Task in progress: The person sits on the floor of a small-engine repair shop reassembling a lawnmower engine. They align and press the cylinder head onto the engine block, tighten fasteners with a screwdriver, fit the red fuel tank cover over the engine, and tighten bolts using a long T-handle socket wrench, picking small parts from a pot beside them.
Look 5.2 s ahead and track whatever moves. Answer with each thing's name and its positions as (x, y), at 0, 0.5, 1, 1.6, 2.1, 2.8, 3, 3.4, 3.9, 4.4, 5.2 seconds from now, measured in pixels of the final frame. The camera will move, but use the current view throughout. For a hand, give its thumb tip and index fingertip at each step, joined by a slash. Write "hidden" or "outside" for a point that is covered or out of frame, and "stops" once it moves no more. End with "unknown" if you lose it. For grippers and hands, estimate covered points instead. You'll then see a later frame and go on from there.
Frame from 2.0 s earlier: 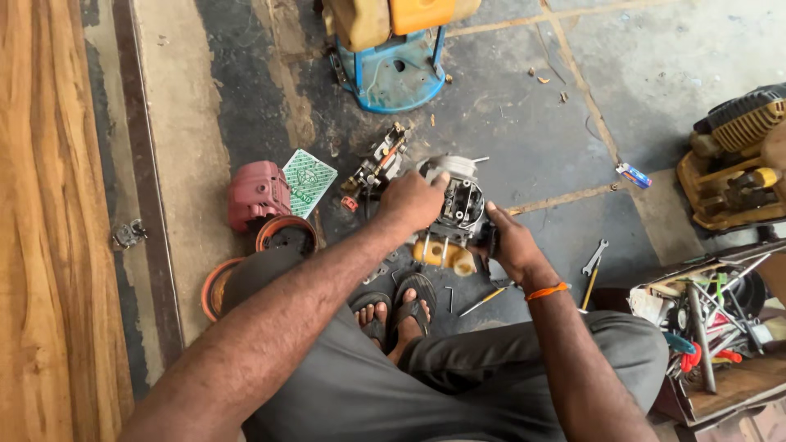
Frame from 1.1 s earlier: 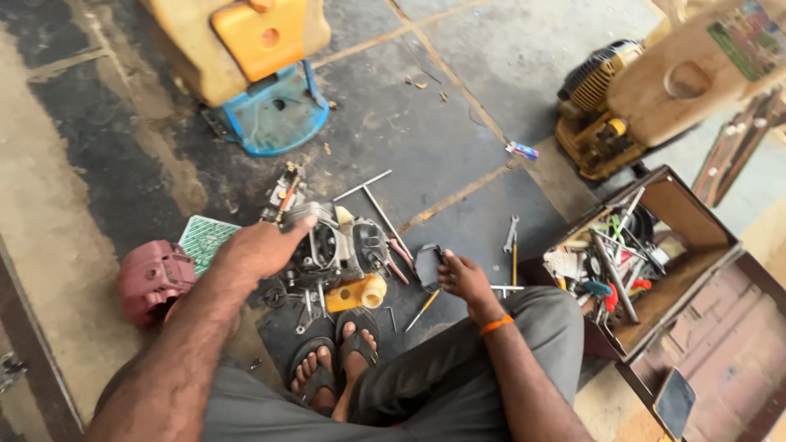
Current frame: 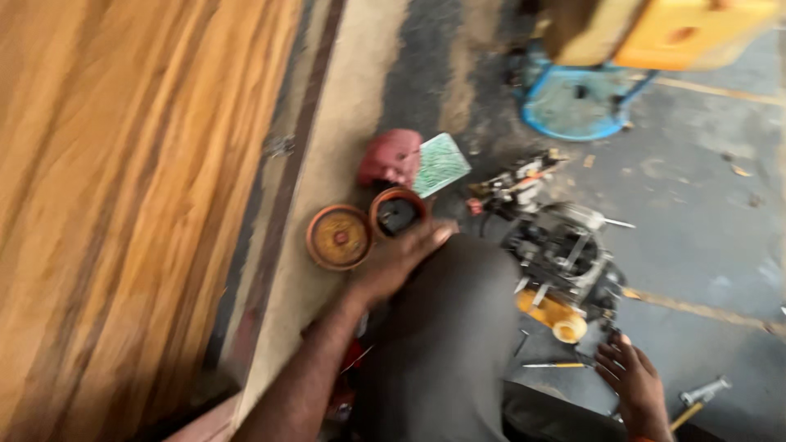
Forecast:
silver cylinder head cover: hidden (337, 312) (338, 309) (336, 245) (333, 134) (599, 275) (615, 314) (641, 279) (581, 259) (585, 178) (569, 274)
short black rubber hose: hidden (348, 289) (350, 291) (346, 216) (340, 87) (634, 298) (620, 353) (625, 320) (561, 303) (649, 200) (525, 305)
left hand: (433, 235)/(442, 225) (404, 321)/(400, 309) (346, 308)/(320, 295) (352, 313)/(330, 298) (354, 151)/(336, 117) (581, 297)/(666, 229) (592, 325)/(712, 289) (616, 249)/(617, 189) (602, 247)/(588, 226) (564, 153)/(581, 160) (592, 251)/(579, 238)
right hand: (626, 338)/(611, 336) (584, 325)/(580, 326) (591, 337)/(587, 339) (602, 337)/(595, 335) (610, 330)/(597, 322) (668, 335)/(657, 326) (680, 337)/(640, 304) (668, 297)/(656, 269) (598, 281)/(617, 242) (697, 285)/(704, 266) (551, 313)/(611, 228)

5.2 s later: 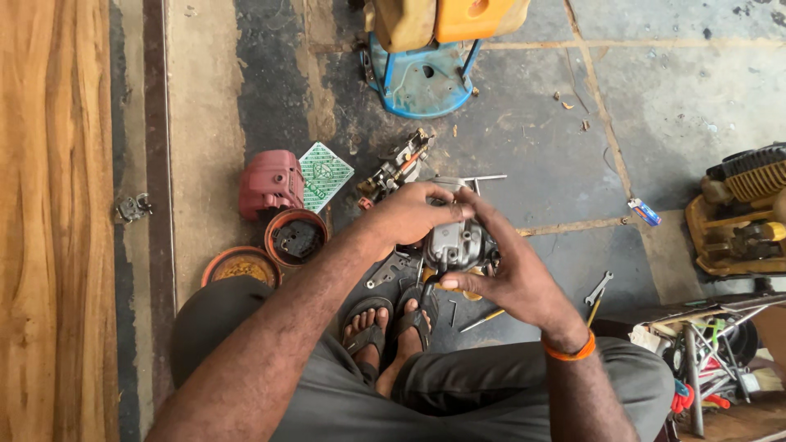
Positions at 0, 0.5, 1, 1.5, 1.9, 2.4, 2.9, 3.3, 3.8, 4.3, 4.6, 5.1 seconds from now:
silver cylinder head cover: (456, 241) (457, 212) (444, 225) (445, 215) (448, 213) (456, 216) (457, 216) (457, 212) (459, 204) (502, 219) (497, 186) (480, 197)
short black rubber hose: (430, 282) (439, 256) (425, 264) hidden hidden hidden hidden hidden hidden (502, 256) (505, 277) (486, 301)
left hand: (466, 213)/(457, 204) (448, 187)/(414, 194) (439, 226)/(410, 218) (459, 225)/(427, 198) (466, 232)/(435, 189) (468, 231)/(446, 186) (467, 232)/(442, 188) (475, 227)/(437, 188) (483, 215)/(442, 181) (512, 211)/(505, 184) (513, 202)/(480, 161) (480, 186)/(481, 165)
right hand: (444, 284)/(466, 190) (450, 253)/(467, 171) (438, 263)/(442, 191) (440, 255)/(457, 183) (488, 250)/(513, 199) (520, 265)/(519, 257) (508, 262)/(505, 256) (501, 260)/(498, 256) (532, 250)/(530, 245) (505, 258)/(470, 270) (487, 277)/(494, 269) (471, 304)/(476, 305)

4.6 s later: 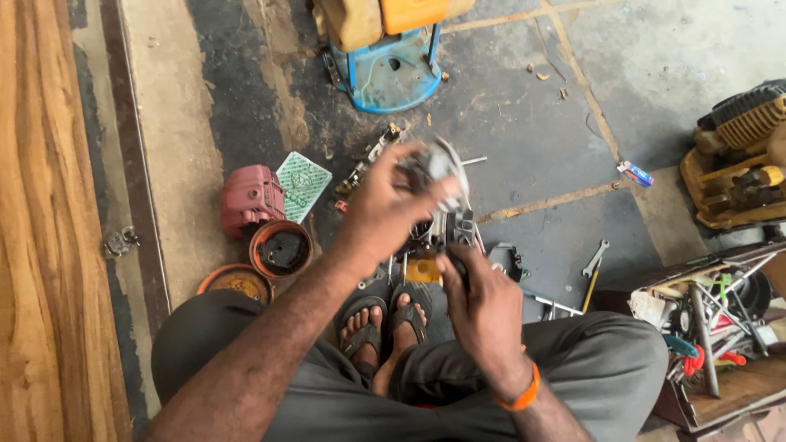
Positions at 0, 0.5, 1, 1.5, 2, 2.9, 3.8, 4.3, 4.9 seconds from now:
small engine block with yellow tank: (440, 231) (440, 231) (440, 231) (440, 231) (440, 231) (440, 231) (456, 239) (452, 240) (448, 238)
silver cylinder head cover: (436, 174) (418, 187) (416, 203) (419, 206) (418, 201) (416, 209) (458, 201) (455, 204) (449, 205)
short black rubber hose: (457, 264) (472, 287) (445, 325) stops
left hand: (447, 189)/(420, 151) (407, 178)/(420, 155) (426, 218)/(395, 179) (428, 221)/(397, 179) (430, 220)/(399, 180) (431, 225)/(399, 187) (477, 215)/(438, 176) (457, 209)/(440, 182) (448, 212)/(441, 186)
right hand: (443, 266)/(452, 257) (458, 291)/(466, 292) (438, 310)/(450, 302) (430, 296)/(446, 297) (428, 293)/(441, 294) (423, 296)/(440, 300) (490, 217)/(495, 193) (469, 214)/(464, 207) (466, 211)/(459, 207)

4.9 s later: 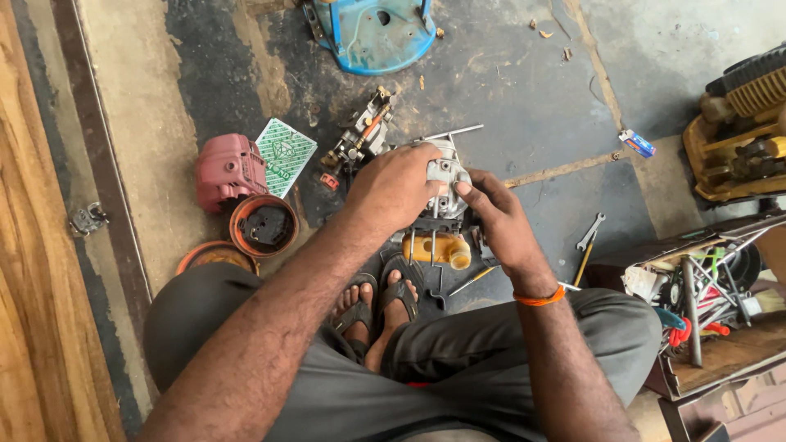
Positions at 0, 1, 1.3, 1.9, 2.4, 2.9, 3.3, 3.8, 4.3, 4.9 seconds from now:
small engine block with yellow tank: (442, 214) (438, 211) (436, 211) (435, 221) (430, 213) (429, 211) (430, 212) (432, 210) (433, 208) (388, 176)
silver cylinder head cover: (445, 180) (439, 184) (441, 185) (446, 195) (441, 180) (438, 180) (442, 169) (446, 168) (451, 170) (444, 162)
left hand: (444, 189)/(437, 160) (440, 188)/(412, 148) (442, 187)/(415, 159) (476, 179)/(454, 140) (457, 180)/(424, 121) (427, 220)/(433, 145) (429, 203)/(429, 144) (432, 208)/(434, 142) (427, 189)/(447, 143) (426, 153)/(418, 162)
right hand: (464, 188)/(455, 182) (488, 183)/(474, 173) (495, 199)/(477, 186) (456, 257)/(453, 250) (469, 249)/(459, 236) (469, 244)/(457, 235) (467, 241)/(482, 217) (478, 238)/(476, 240) (341, 284)/(339, 271) (344, 309)/(343, 298)

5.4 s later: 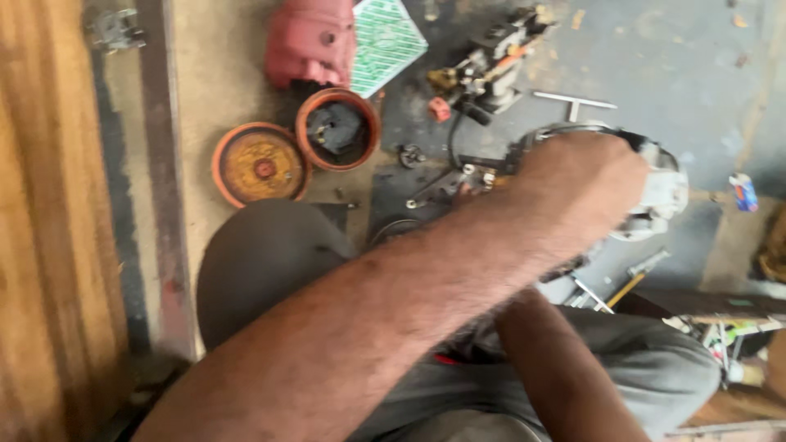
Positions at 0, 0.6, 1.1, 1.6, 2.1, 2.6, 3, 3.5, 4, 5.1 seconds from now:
small engine block with yellow tank: (589, 184) (628, 228) (629, 266) (630, 283) (620, 270) (617, 267) (612, 272) (607, 268) (614, 269) (598, 265)
silver cylinder head cover: (655, 194) (659, 203) (660, 244) (661, 258) (654, 245) (646, 243) (650, 239) (637, 237) (646, 237) (616, 239)
left hand: (607, 199)/(601, 189) (621, 251)/(644, 173) (634, 283)/(663, 206) (653, 302)/(654, 226) (646, 300)/(653, 224) (638, 295)/(652, 220) (633, 295)/(647, 224) (613, 285)/(647, 227) (621, 291)/(646, 224) (590, 270)/(620, 216)
right hand: (435, 205)/(439, 193) (424, 218)/(428, 205) (487, 349)/(479, 334) (714, 341)/(718, 317) (673, 297)/(678, 283) (666, 293)/(678, 286) (668, 304)/(675, 293) (658, 287)/(677, 273) (664, 298)/(683, 278) outside/(744, 398)

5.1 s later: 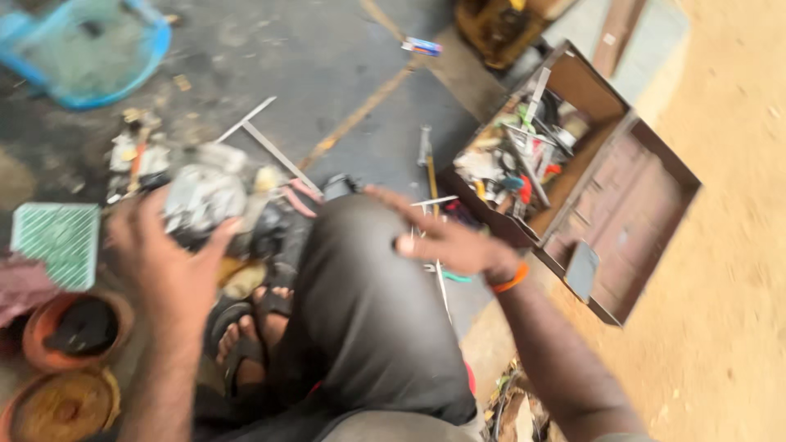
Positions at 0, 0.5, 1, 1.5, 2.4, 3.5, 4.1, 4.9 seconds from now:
small engine block with yellow tank: (224, 223) (229, 221) (219, 221) (199, 213) (160, 224) (167, 222) (188, 220) (176, 211)
silver cylinder head cover: (203, 201) (199, 204) (211, 197) (195, 189) (168, 191) (190, 209) (210, 210) (196, 183)
teal-handled screwdriver: hidden (430, 247) (406, 199) (355, 93) (104, 186) (61, 165) (58, 177) (86, 192)
left hand: (232, 230)/(165, 194) (231, 234)/(168, 200) (240, 212)/(155, 185) (238, 206)/(154, 184) (204, 207)/(167, 206) (175, 204)/(158, 197) (186, 207)/(167, 201) (186, 210)/(168, 205)
right hand: (403, 247)/(377, 194) (425, 279)/(425, 262) (400, 222)/(413, 217) (386, 108)/(377, 73) (135, 180)/(88, 148) (68, 189)/outside (64, 202)/outside (111, 255)/outside

